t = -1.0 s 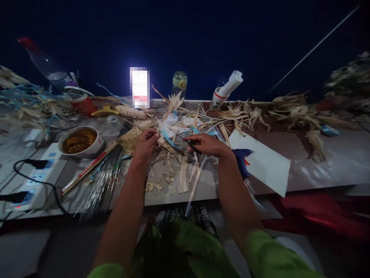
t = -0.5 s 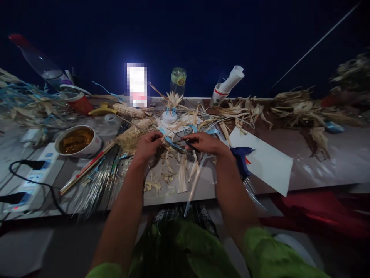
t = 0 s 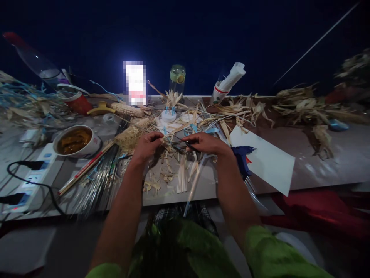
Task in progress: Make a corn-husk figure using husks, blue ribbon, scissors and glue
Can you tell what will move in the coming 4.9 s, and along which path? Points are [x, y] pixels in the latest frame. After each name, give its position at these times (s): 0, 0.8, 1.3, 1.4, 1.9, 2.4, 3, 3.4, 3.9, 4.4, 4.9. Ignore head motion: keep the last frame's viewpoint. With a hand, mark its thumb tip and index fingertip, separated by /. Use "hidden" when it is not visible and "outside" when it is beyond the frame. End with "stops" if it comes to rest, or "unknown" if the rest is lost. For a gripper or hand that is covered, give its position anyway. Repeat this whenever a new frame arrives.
black-handled scissors: [184, 142] [185, 144] [185, 144] [185, 145] [184, 144] [184, 144] [184, 144] [185, 145] [182, 137] [178, 136] [180, 143]
small corn husk piece: [165, 139] [168, 139] [168, 139] [168, 139] [167, 139] [168, 139] [167, 141] [167, 142] [162, 134] [160, 134] [163, 133]
left hand: [164, 141]/[164, 137] [167, 142]/[166, 140] [167, 143]/[167, 140] [167, 143]/[167, 140] [166, 144]/[166, 140] [166, 145]/[167, 143] [166, 145]/[166, 144] [165, 145]/[166, 144] [160, 137]/[158, 134] [159, 135]/[155, 132] [160, 136]/[155, 133]
right hand: [186, 150]/[179, 140] [188, 151]/[180, 143] [188, 153]/[180, 145] [189, 153]/[180, 145] [190, 152]/[181, 144] [190, 153]/[182, 146] [190, 154]/[183, 148] [192, 153]/[185, 149] [185, 145]/[184, 134] [183, 144]/[181, 138] [168, 133]/[167, 131]

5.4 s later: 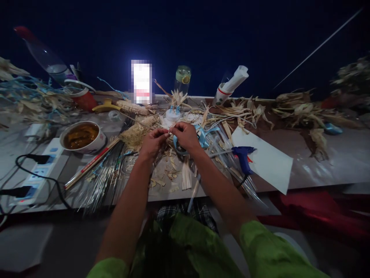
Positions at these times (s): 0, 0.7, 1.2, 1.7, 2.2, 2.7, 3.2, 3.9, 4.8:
small corn husk piece: [169, 131] [186, 123] [186, 123] [185, 124] [183, 125] [182, 126] [181, 127] [179, 130] [179, 129]
bundle of metal wires: [105, 178] [105, 178] [105, 178] [105, 178] [105, 178] [105, 178] [105, 178] [99, 190] [117, 175]
long sticks in red wrapper: [92, 163] [92, 163] [92, 163] [92, 163] [92, 163] [92, 163] [92, 163] [92, 163] [89, 178]
left hand: [170, 135]/[167, 133] [163, 136]/[165, 131] [162, 133]/[165, 129] [154, 127]/[154, 125] [155, 131]/[159, 124] [158, 127]/[159, 125] [135, 145]/[123, 136] [130, 153]/[129, 151] [124, 155]/[116, 152]
right hand: [171, 128]/[173, 133] [188, 121]/[191, 126] [189, 121]/[192, 126] [187, 122]/[189, 127] [185, 124]/[187, 128] [184, 125]/[186, 129] [183, 126]/[186, 130] [182, 127]/[184, 131] [182, 128]/[184, 132]

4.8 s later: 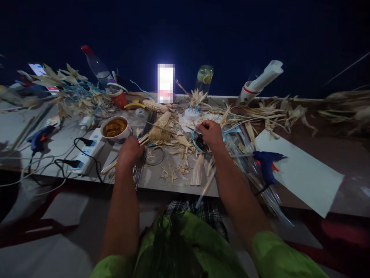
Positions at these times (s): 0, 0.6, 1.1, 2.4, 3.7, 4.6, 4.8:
small corn husk piece: [195, 127] [194, 127] [194, 128] [194, 127] [195, 126] [198, 124] [200, 121]
thin husk-wrapped wire stem: hidden hidden hidden hidden hidden [158, 120] [157, 132]
bundle of metal wires: [138, 162] [141, 155] [146, 153] [144, 151] [142, 149] stops
long sticks in red wrapper: [117, 161] [125, 159] [126, 152] stops
clump of dried corn silk and husk: [160, 130] [163, 129] [165, 127] [167, 121] stops
left hand: [144, 146]/[138, 143] [146, 142]/[147, 140] [146, 137]/[147, 135] [153, 134]/[153, 128] [148, 123]/[147, 124] [182, 126]/[185, 118] [187, 142]/[186, 137]
right hand: [198, 126]/[200, 130] [197, 126]/[199, 130] [197, 126]/[199, 130] [197, 126]/[200, 130] [198, 125]/[201, 129] [200, 123]/[203, 128] [203, 120]/[207, 125]

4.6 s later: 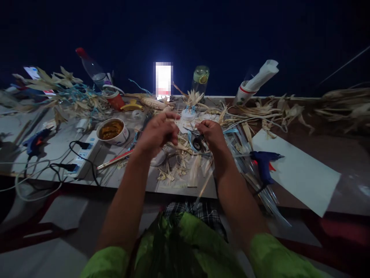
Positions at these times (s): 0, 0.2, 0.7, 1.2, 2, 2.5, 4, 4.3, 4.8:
thin husk-wrapped wire stem: [151, 124] [152, 135] [158, 137] [164, 139] [161, 135] stops
left hand: [176, 129]/[178, 121] [183, 144]/[181, 139] [187, 158]/[188, 155] [190, 138]/[187, 135] [193, 135]/[196, 131] [194, 136]/[195, 131] [192, 136]/[196, 129] [192, 136]/[196, 130] [190, 135]/[192, 128]

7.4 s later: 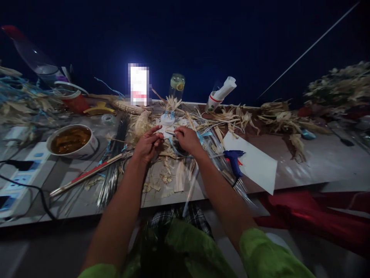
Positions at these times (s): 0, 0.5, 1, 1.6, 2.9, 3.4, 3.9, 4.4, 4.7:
blue hot glue gun: [234, 158] [234, 158] [234, 158] [234, 158] [248, 152] [198, 133] [189, 137] [188, 139] [187, 139]
small corn husk piece: [167, 130] [168, 129] [173, 133] [152, 115] [173, 134] [168, 132] stops
left hand: [162, 135]/[161, 126] [163, 135]/[164, 127] [170, 140]/[172, 131] [153, 132]/[153, 121] [172, 139]/[171, 131] [168, 137]/[167, 129] stops
right hand: [176, 133]/[172, 133] [177, 130]/[174, 129] [179, 135]/[175, 134] [180, 129]/[179, 127] [248, 159]/[256, 154] [192, 143]/[190, 139] [184, 142]/[180, 143] stops

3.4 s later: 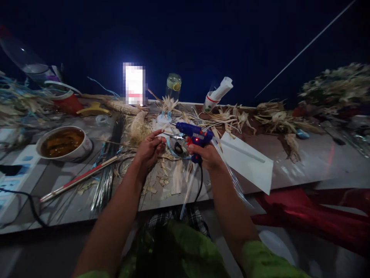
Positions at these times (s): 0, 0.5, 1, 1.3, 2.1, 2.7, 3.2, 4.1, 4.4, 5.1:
blue hot glue gun: [195, 134] [186, 138] [185, 140] [184, 140] [185, 140] [185, 139] [185, 139] [185, 139] [193, 138] [235, 155]
right hand: [189, 145]/[187, 141] [181, 144]/[177, 145] [180, 145]/[178, 146] [179, 146]/[178, 148] [179, 145]/[180, 148] [179, 145]/[179, 148] [179, 144]/[179, 149] [179, 145]/[179, 151] [187, 143]/[183, 144] [235, 163]/[239, 159]

